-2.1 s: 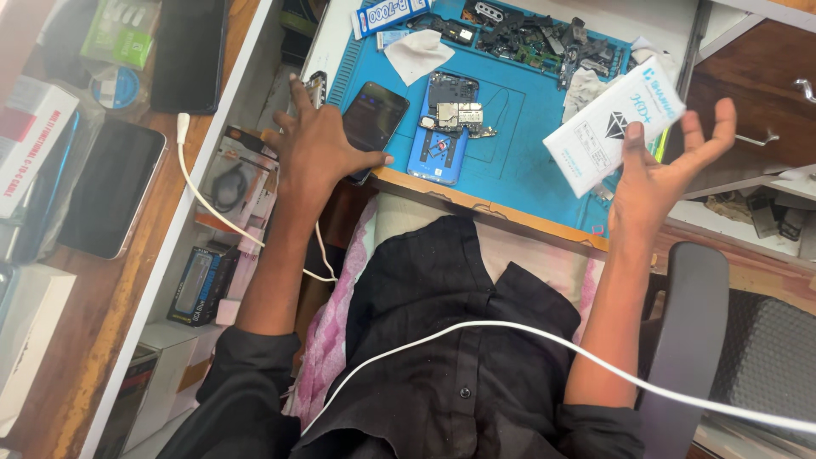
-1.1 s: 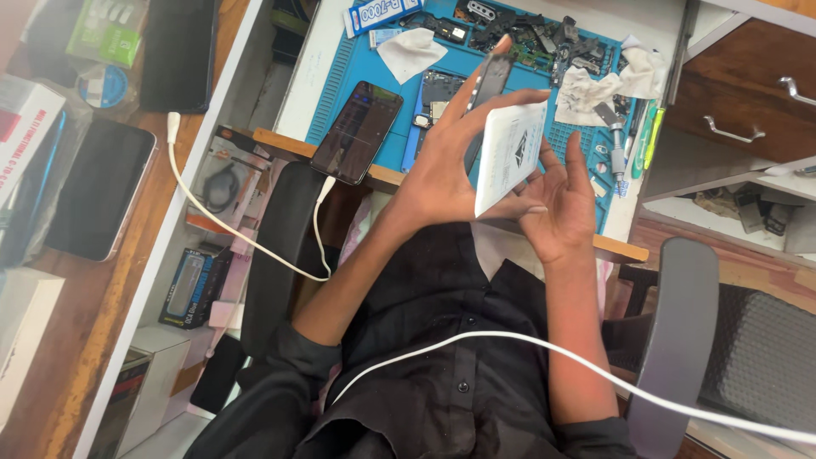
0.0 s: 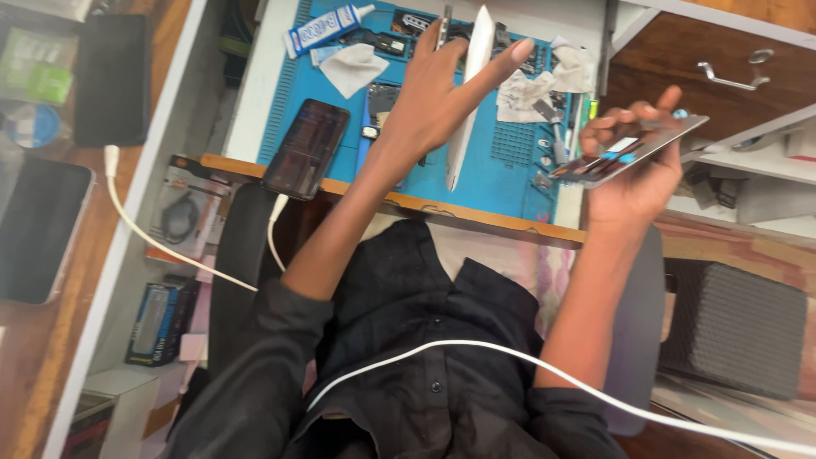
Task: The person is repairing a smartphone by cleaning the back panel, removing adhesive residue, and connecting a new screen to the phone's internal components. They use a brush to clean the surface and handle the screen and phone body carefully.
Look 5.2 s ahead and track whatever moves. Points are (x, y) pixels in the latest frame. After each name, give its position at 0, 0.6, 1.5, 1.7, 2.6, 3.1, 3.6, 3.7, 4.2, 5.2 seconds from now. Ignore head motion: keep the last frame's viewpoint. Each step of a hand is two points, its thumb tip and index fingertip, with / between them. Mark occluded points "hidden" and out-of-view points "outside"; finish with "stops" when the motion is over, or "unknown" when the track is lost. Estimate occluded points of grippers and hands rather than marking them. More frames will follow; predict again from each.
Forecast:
white screen packaging sleeve: (471, 96) (495, 121) stops
replacement phone screen with flex cable: (631, 149) (596, 167) (461, 166) (456, 164) (438, 150) (401, 160) (405, 169) (405, 170) (468, 149) (524, 103)
silver phone frame: (444, 28) (490, 90) (439, 244) (442, 243) (418, 242) (405, 242) (393, 248) (393, 248) (426, 223) (460, 125)
small blue sticker: hidden (573, 185) (475, 194) (475, 194) (523, 162) (546, 147) (497, 119) (497, 119) (497, 118) hidden
left hand: (517, 71)/(492, 62) (532, 148)/(517, 115) (479, 170)/(480, 153) (477, 170)/(474, 154) (460, 158)/(457, 151) (414, 156)/(421, 157) (410, 163)/(423, 157) (408, 162)/(423, 156) (459, 130)/(474, 126) (468, 105)/(472, 85)
right hand: (676, 120)/(672, 98) (726, 115)/(620, 70) (514, 182)/(519, 160) (500, 194)/(509, 169) (475, 206)/(482, 207) (550, 135)/(552, 132) (500, 115)/(515, 92) (504, 113)/(520, 88) (517, 180)/(500, 171) (536, 132)/(529, 125)

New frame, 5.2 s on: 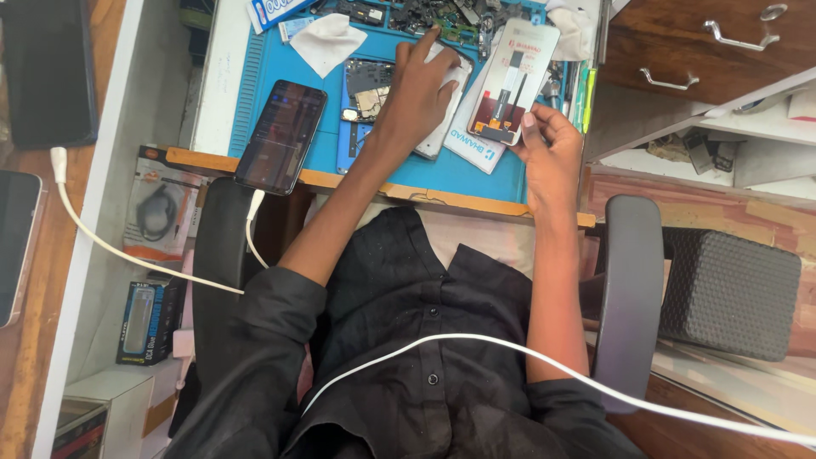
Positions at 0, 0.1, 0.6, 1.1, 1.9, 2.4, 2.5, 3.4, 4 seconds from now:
replacement phone screen with flex cable: (513, 82) (512, 79) (501, 88) (501, 85) (498, 90) stops
silver phone frame: (444, 108) (447, 81) (429, 90) stops
left hand: (453, 86)/(456, 63) (455, 95)/(458, 75) (485, 151)/(484, 111) (481, 142)/(487, 119) (479, 147)/(475, 128) (470, 144)/(469, 124) (470, 144)/(468, 124) (458, 153)/(477, 149) (486, 160)/(487, 149)
right hand: (526, 113)/(518, 106) (525, 114)/(518, 105) (516, 118)/(519, 109) (501, 140)/(504, 121) (497, 143)/(504, 127) (480, 152)/(498, 127) (480, 153)/(496, 130) (484, 164)/(502, 136) (496, 162)/(520, 118)

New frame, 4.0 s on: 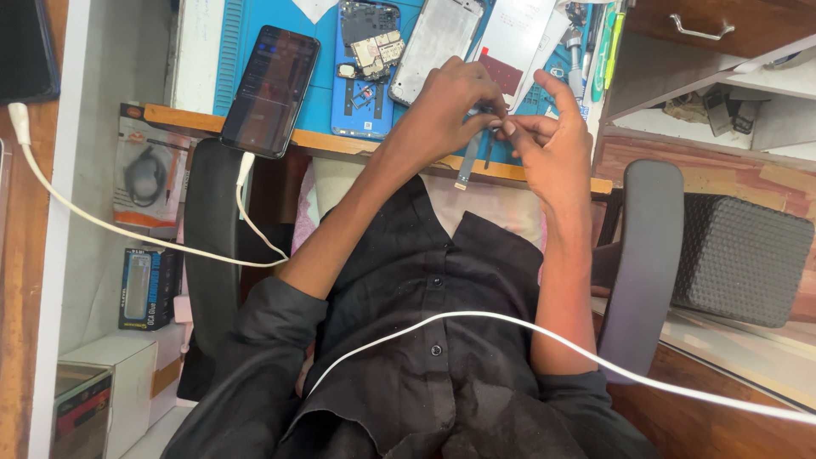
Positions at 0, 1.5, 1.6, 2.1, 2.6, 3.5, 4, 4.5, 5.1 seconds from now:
left hand: (496, 123)/(497, 110) (490, 120)/(495, 107) (489, 121)/(495, 108) (475, 114)/(494, 110) (487, 108)/(488, 101) (478, 112)/(498, 108) (494, 116)/(496, 107) (477, 116)/(504, 107) (489, 112)/(515, 106)
right hand: (507, 125)/(535, 75) (509, 112)/(530, 88) (510, 113)/(530, 88) (510, 113)/(531, 88) (508, 108)/(532, 88) (510, 106)/(526, 86) (513, 108)/(527, 87) (514, 112)/(530, 87) (518, 114)/(532, 87)

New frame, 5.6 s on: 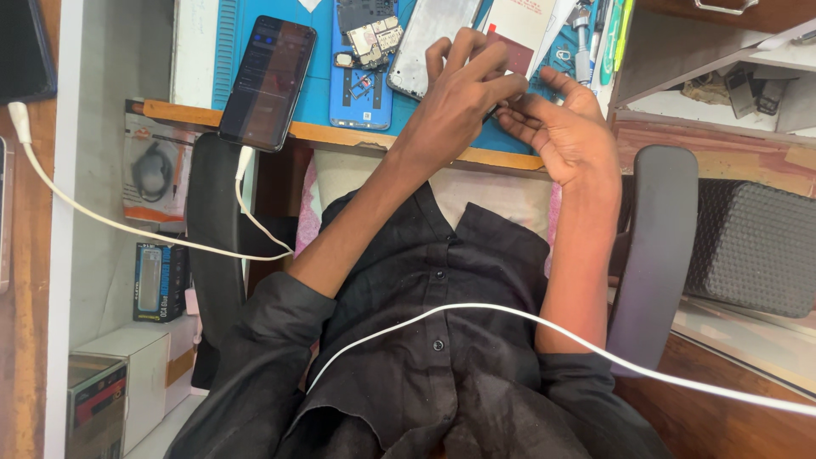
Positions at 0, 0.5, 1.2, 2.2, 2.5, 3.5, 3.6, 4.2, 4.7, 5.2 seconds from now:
replacement phone screen with flex cable: (520, 26) (502, 29) (498, 22) stops
left hand: (496, 96)/(517, 87) (481, 99)/(481, 86) (460, 79)/(460, 70) (465, 78)/(463, 75) (463, 79)/(466, 72) (463, 79)/(462, 70) (463, 79)/(462, 69) (461, 79)/(463, 69) (466, 84)/(460, 69) (463, 85)/(461, 78)
right hand: (522, 97)/(538, 68) (500, 87)/(542, 54) (477, 80)/(519, 45) (474, 84)/(517, 44) (475, 82)/(520, 43) (470, 82)/(516, 44) (470, 82)/(516, 45) (472, 85)/(516, 43) (472, 88)/(514, 41) (477, 86)/(507, 46)

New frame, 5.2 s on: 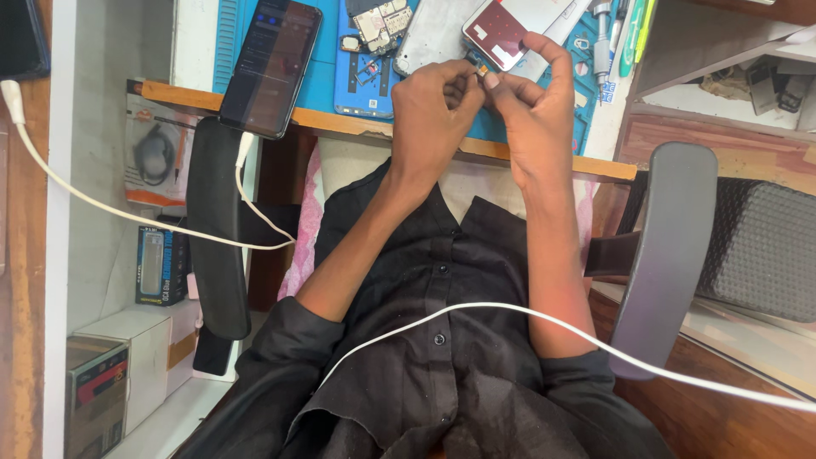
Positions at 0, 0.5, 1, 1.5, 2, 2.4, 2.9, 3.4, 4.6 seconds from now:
replacement phone screen with flex cable: (515, 19) (514, 21) (515, 21) (517, 22) (526, 22) (524, 22) (530, 15) (532, 18) (637, 23)
silver phone frame: (433, 29) (433, 29) (433, 29) (433, 29) (433, 29) (433, 29) (433, 29) (433, 29) (466, 19)
left hand: (478, 78)/(476, 71) (476, 82)/(476, 68) (472, 85)/(472, 73) (450, 111)/(452, 107) (473, 97)/(472, 79) (471, 93)/(480, 77) (483, 79)/(500, 56) (493, 82)/(491, 67) (480, 12)/outside
right hand: (492, 79)/(525, 39) (490, 75)/(525, 40) (501, 77)/(528, 44) (479, 121)/(481, 105) (543, 99)/(546, 92) (619, 71)/(620, 60) (571, 82)/(578, 63) (537, 48)/(542, 62) (662, 29)/(636, 10)

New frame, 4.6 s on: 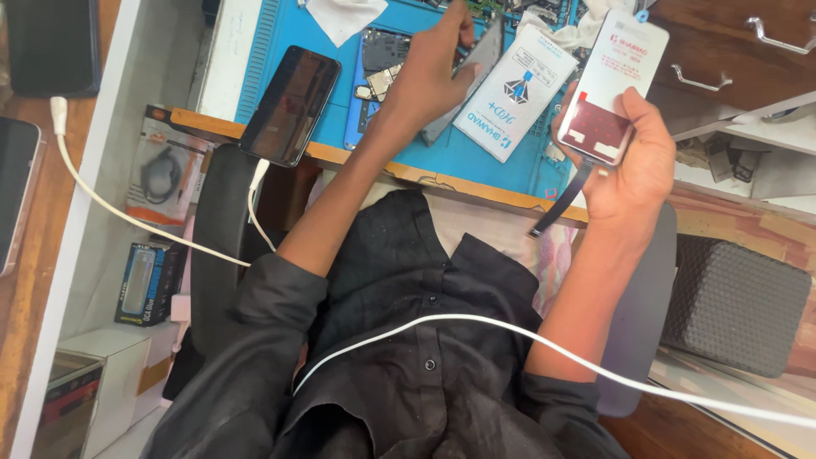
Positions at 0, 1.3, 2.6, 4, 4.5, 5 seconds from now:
replacement phone screen with flex cable: (613, 87) (727, 184) (712, 241) (702, 249) (689, 232) (560, 225)
silver phone frame: (469, 77) (338, 272) (339, 261) (325, 266) (327, 269) (299, 265)
left hand: (478, 67)/(470, 14) (385, 203)/(470, 149) (359, 135)/(468, 165) (363, 134)/(473, 170) (380, 156)/(471, 177) (383, 170)/(465, 179)
right hand: (634, 94)/(612, 77) (802, 245)/(792, 125) (690, 321)/(728, 161) (662, 325)/(700, 173) (623, 305)/(661, 161) (522, 298)/(539, 168)

